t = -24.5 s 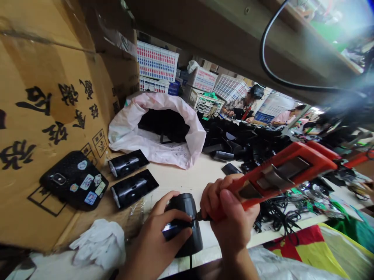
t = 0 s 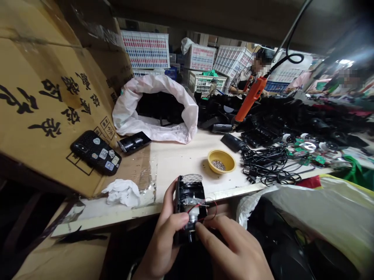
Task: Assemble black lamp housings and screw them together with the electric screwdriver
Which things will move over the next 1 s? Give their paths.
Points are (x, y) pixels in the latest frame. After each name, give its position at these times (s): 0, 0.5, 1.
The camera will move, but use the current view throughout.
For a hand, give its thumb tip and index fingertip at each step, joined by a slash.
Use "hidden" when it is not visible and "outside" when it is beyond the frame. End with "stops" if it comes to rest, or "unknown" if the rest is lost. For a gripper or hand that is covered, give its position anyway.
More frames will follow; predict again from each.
open black lamp housing: (191, 208) (185, 203) (179, 202)
left hand: (184, 209)/(180, 181) (181, 203)/(175, 179) (174, 202)/(163, 181)
right hand: (208, 233)/(194, 226) (211, 234)/(198, 216) (220, 229)/(211, 221)

